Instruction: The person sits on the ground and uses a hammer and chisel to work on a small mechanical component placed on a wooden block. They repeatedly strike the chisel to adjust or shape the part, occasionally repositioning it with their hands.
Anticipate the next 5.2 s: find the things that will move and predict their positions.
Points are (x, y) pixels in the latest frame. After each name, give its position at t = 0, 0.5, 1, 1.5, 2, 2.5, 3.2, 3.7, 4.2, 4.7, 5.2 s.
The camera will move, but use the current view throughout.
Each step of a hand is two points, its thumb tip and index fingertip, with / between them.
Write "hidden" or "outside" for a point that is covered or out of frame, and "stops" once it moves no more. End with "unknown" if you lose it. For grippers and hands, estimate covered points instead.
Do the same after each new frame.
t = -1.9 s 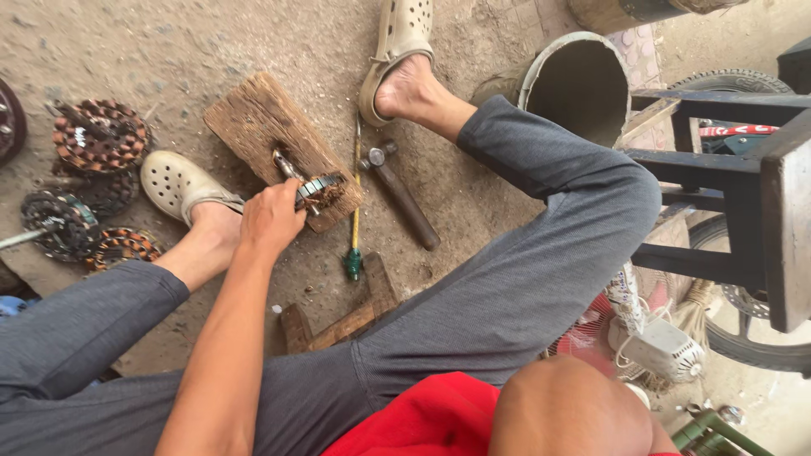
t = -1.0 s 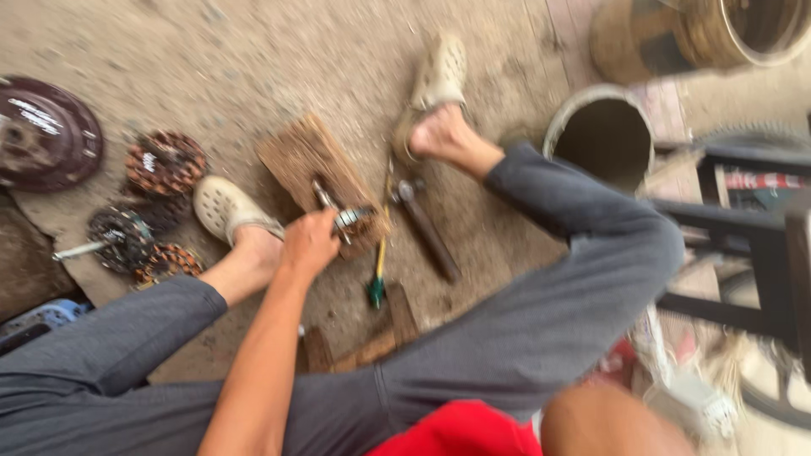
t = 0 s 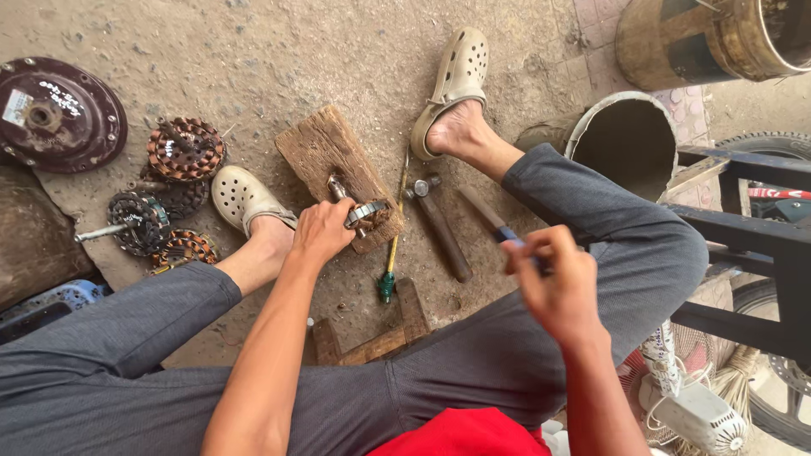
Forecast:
motor stator with steel shaft and copper windings: (362, 213) (359, 213) (365, 213) (364, 204) (361, 202) (350, 197) (361, 189) (373, 184) (374, 105) (372, 85) (365, 93)
wooden block: (337, 174) (337, 174) (337, 174) (337, 174) (337, 174) (337, 174) (337, 174) (338, 149) (333, 89) (338, 68) (337, 67)
flat chisel with blue handle: (499, 228) (490, 233) (490, 235) (432, 229) (397, 226) (410, 219) (406, 211) (390, 227) (401, 158) (413, 130) (390, 150)
left hand: (351, 230)/(349, 206) (352, 225)/(354, 200) (350, 221)/(354, 206) (361, 221)/(355, 199) (354, 215)/(351, 195) (346, 214)/(339, 188) (347, 201)/(348, 185) (359, 194)/(366, 180) (369, 110)/(365, 106) (372, 74)/(369, 60) (344, 98)/(353, 76)
right hand: (509, 253)/(528, 253) (501, 244)/(515, 244) (497, 243)/(505, 238) (429, 234)/(434, 242) (394, 230)/(396, 213) (412, 223)/(409, 210) (412, 222)/(408, 200) (387, 228)/(384, 219) (402, 167)/(412, 125) (401, 128)/(409, 101) (394, 140)/(396, 114)

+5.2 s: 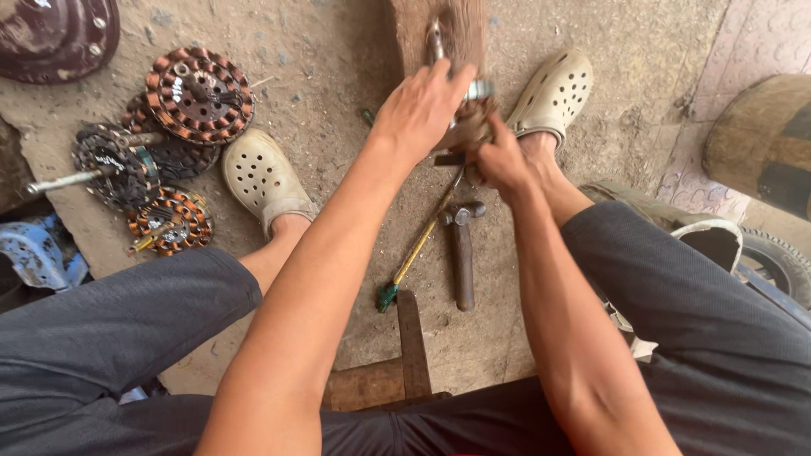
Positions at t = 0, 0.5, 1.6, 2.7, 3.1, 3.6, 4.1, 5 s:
motor stator with steel shaft and copper windings: (466, 94) (434, 177) (405, 229) (405, 229) (405, 229) (398, 224) (407, 220) (417, 239)
wooden block: (440, 38) (417, 115) (412, 183) stops
flat chisel with blue handle: (457, 158) (424, 220) (483, 274) (519, 306) (534, 320) (530, 318) (530, 330) (414, 295)
small green screwdriver: (371, 120) hidden hidden (369, 110) (444, 186) (470, 185) stops
left hand: (438, 89)/(461, 66) (404, 174)/(433, 151) (330, 205)/(338, 188) (365, 157)/(350, 151) (453, 199)/(443, 174) (375, 231)/(382, 204) (376, 225)/(375, 212) (409, 247)/(402, 210)
right hand: (470, 153)/(480, 116) (441, 224)/(454, 185) (495, 292)/(479, 261) (539, 343)/(509, 315) (546, 342)/(529, 302) (538, 325)/(530, 299) (537, 337)/(526, 312) (458, 281)/(453, 264)

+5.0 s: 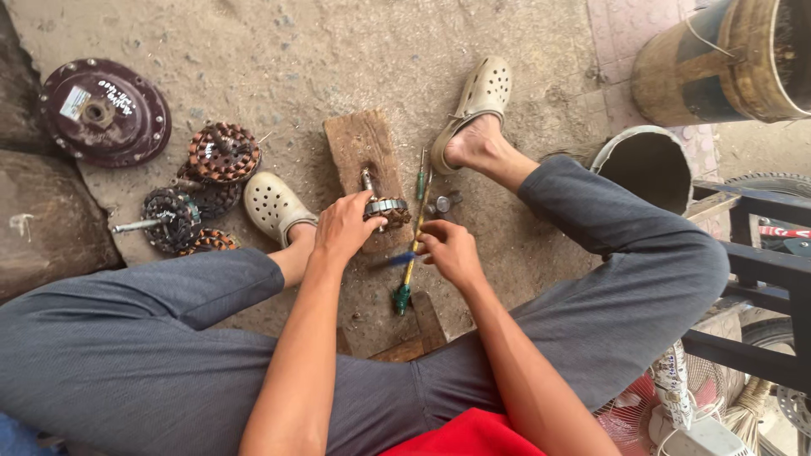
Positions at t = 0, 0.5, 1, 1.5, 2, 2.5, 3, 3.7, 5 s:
flat chisel with blue handle: (397, 260) (424, 265) (427, 251) (431, 234) (440, 205) (436, 212) (412, 220) (399, 219) (390, 209)
left hand: (381, 220)/(367, 192) (340, 209)/(333, 215) (325, 209)/(318, 203) (323, 169)/(327, 167) (364, 192)/(378, 185) (397, 217)/(404, 215) (367, 210)/(360, 190) (366, 228)/(356, 198) (368, 223)/(360, 200)
right hand: (426, 234)/(421, 226) (440, 237)/(437, 239) (410, 272)/(410, 273) (430, 236)/(444, 224) (442, 207)/(448, 197) (444, 224)/(447, 199) (430, 237)/(417, 222) (420, 241)/(402, 220) (415, 201)/(406, 206)

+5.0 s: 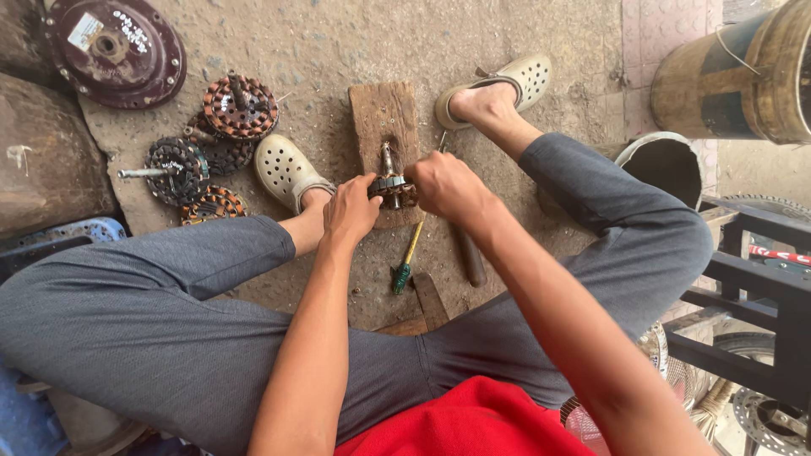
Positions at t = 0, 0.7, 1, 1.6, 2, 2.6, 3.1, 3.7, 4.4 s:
motor stator with steel shaft and copper windings: (390, 187) (388, 193) (387, 189) (392, 190) (398, 191) (409, 193) (404, 187) (407, 193) (405, 201)
flat chisel with blue handle: (403, 187) (401, 191) hidden hidden hidden (391, 191) (376, 203) (390, 186) (400, 196)
ball-peen hammer with wooden handle: (465, 243) (465, 243) (465, 243) (465, 243) (465, 243) (465, 243) (460, 217) (505, 188) (482, 209)
left hand: (377, 200)/(370, 176) (374, 203)/(372, 177) (374, 199)/(373, 173) (403, 194)/(393, 191) (394, 194)/(393, 191) (402, 198)/(406, 189) (387, 206)/(398, 189) (396, 197)/(404, 187) (401, 211)/(392, 210)
right hand: (429, 182)/(420, 186) (417, 179)/(408, 184) (414, 182)/(408, 183) (406, 185)/(404, 180) (408, 200)/(393, 165) (459, 186)/(456, 178) (444, 221)/(462, 225) (493, 241)/(499, 235) (497, 268)/(512, 246)

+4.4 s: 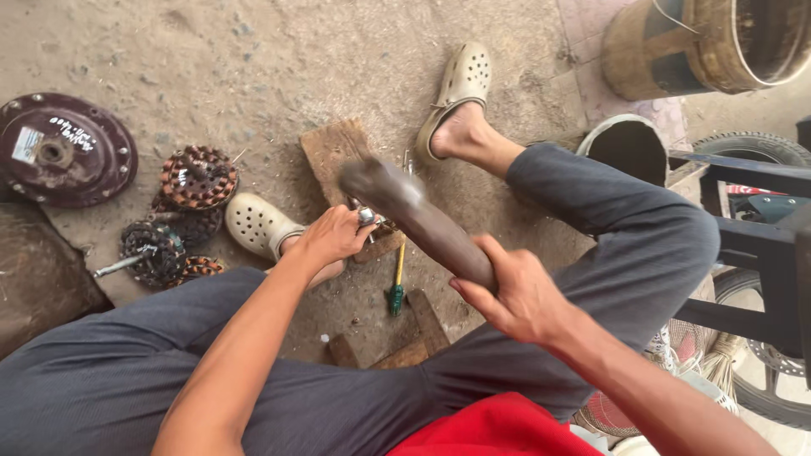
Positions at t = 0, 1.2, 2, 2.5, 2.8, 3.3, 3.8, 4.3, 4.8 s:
motor stator with steel shaft and copper windings: (373, 222) (366, 240) (369, 224) (368, 219) (370, 219) (370, 219) (373, 223) (367, 227) (374, 229)
flat chisel with blue handle: (366, 218) hidden (346, 208) (337, 206) (350, 205) (354, 207) (369, 224) (369, 228) (377, 228)
ball-peen hammer with wooden handle: (428, 232) (423, 260) (503, 249) (501, 264) (480, 268) (479, 267) (465, 269) (434, 261) (500, 254)
left hand: (370, 233)/(362, 233) (368, 232)/(375, 220) (362, 219)/(368, 206) (363, 213)/(363, 207) (370, 219)/(366, 212) (374, 223)/(370, 216) (375, 228)/(360, 212) (375, 230)/(369, 217) (374, 240)/(366, 228)
right hand: (458, 284)/(471, 257) (459, 287)/(477, 261) (506, 302)/(514, 305) (502, 314)/(509, 308) (491, 320)/(503, 297) (488, 315)/(496, 296) (480, 314)/(492, 290) (473, 307)/(480, 277) (466, 307)/(480, 287)

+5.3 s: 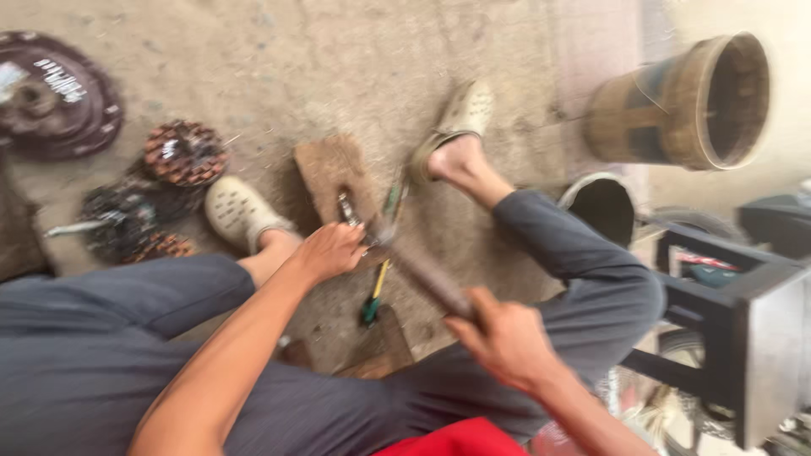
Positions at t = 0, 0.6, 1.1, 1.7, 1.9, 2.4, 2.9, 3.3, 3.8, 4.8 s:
motor stator with steel shaft and copper windings: (359, 236) (372, 226) (366, 226) (369, 229) (366, 228) (369, 227) (361, 226) (361, 226) (361, 226) (349, 230)
flat chisel with blue handle: hidden hidden (373, 235) (375, 240) (372, 237) (357, 235) (348, 203) (332, 184) (346, 207) hidden
ball-peen hammer with wooden handle: (427, 275) (422, 290) (453, 267) (467, 277) (475, 256) (512, 261) (550, 292) (551, 284) (541, 290) (423, 276)
left hand: (361, 235)/(365, 205) (359, 239)/(366, 213) (363, 246)/(371, 234) (366, 245)/(371, 231) (368, 236)/(372, 220) (365, 239)/(367, 223) (365, 211)/(341, 221) (353, 178)/(355, 186) (368, 219)/(362, 212) (370, 239)/(356, 238)
right hand: (464, 316)/(480, 290) (459, 324)/(473, 297) (479, 318)/(486, 307) (475, 316)/(485, 308) (478, 311)/(489, 297) (518, 318)/(524, 318) (544, 334)/(544, 341) (546, 323)/(544, 329) (536, 327)/(538, 335) (449, 315)/(459, 282)

